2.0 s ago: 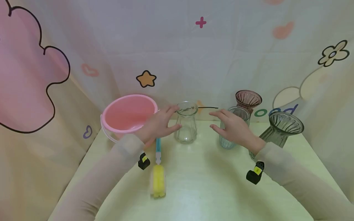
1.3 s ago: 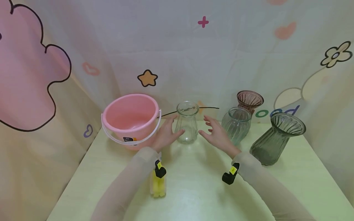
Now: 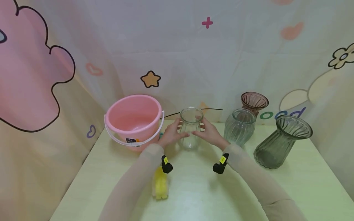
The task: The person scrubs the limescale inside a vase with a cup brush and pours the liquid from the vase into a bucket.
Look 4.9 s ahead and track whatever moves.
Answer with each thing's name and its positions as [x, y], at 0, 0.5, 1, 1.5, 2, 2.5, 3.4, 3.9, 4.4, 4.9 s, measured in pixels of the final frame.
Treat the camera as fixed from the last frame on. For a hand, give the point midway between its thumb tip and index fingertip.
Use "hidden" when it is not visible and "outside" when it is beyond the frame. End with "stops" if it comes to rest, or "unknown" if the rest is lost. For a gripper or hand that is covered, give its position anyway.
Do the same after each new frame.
clear glass vase: [190, 130] [197, 141] [205, 156] [206, 164] stops
yellow sponge cup brush with blue handle: [161, 168] [161, 168] [161, 168] [161, 168] [161, 168] [161, 168] [165, 165] [164, 163] [161, 159] [170, 149]
left hand: [187, 125] [194, 136] [202, 152] [203, 157] [180, 145] [173, 140] [172, 134] [179, 132] [183, 127] [187, 113]
right hand: [193, 123] [200, 134] [208, 150] [210, 156] [211, 159] stops

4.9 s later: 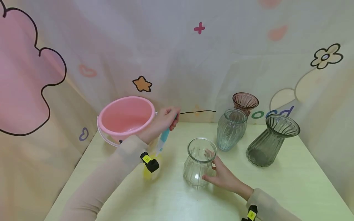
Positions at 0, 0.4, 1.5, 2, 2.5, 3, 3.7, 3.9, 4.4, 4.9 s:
yellow sponge cup brush with blue handle: [160, 147] [167, 121] [199, 143] [196, 154] [198, 143] [199, 146] [196, 155] [195, 154] [195, 139] [196, 150]
left hand: [180, 114] [173, 83] [201, 116] [198, 127] [200, 115] [202, 118] [198, 130] [197, 129] [196, 110] [198, 123]

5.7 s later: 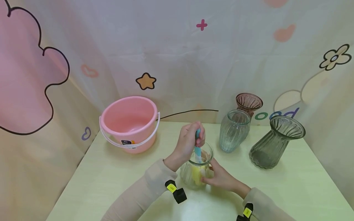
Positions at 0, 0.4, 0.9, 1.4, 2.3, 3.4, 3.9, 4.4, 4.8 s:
yellow sponge cup brush with blue handle: [198, 157] [200, 145] [199, 145] [199, 157] [198, 146] [198, 157] [197, 157] [196, 140] [198, 153]
left hand: [200, 129] [204, 114] [201, 116] [201, 129] [201, 115] [198, 128] [198, 128] [197, 108] [201, 125]

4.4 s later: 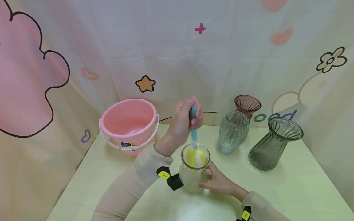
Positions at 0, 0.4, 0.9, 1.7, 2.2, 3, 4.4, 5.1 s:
yellow sponge cup brush with blue handle: [195, 141] [197, 155] [199, 161] [196, 154] [196, 147] [195, 159] stops
left hand: [196, 109] [200, 126] [202, 131] [200, 124] [198, 119] [196, 132] [198, 130] [196, 133]

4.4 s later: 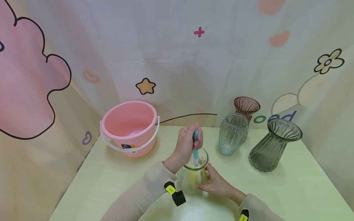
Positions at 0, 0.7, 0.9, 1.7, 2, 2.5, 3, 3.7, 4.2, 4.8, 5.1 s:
yellow sponge cup brush with blue handle: [196, 160] [195, 161] [196, 162] [195, 150] [196, 159] [194, 159] [194, 160] [194, 149] [197, 159] [197, 157] [193, 146]
left hand: [197, 131] [196, 133] [197, 133] [198, 124] [198, 133] [195, 134] [196, 134] [195, 123] [197, 134] [199, 132] [192, 120]

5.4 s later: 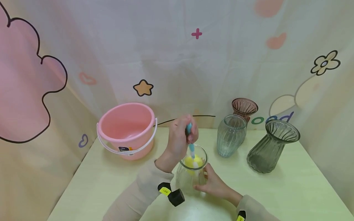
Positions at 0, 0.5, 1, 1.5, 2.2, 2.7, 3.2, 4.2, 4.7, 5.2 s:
yellow sponge cup brush with blue handle: [192, 152] [194, 161] [193, 163] [190, 154] [192, 158] [193, 161] [193, 155] [170, 114] [159, 125] [158, 149]
left hand: [191, 126] [194, 137] [193, 138] [190, 128] [190, 131] [192, 136] [193, 128] [165, 67] [167, 84] [175, 114]

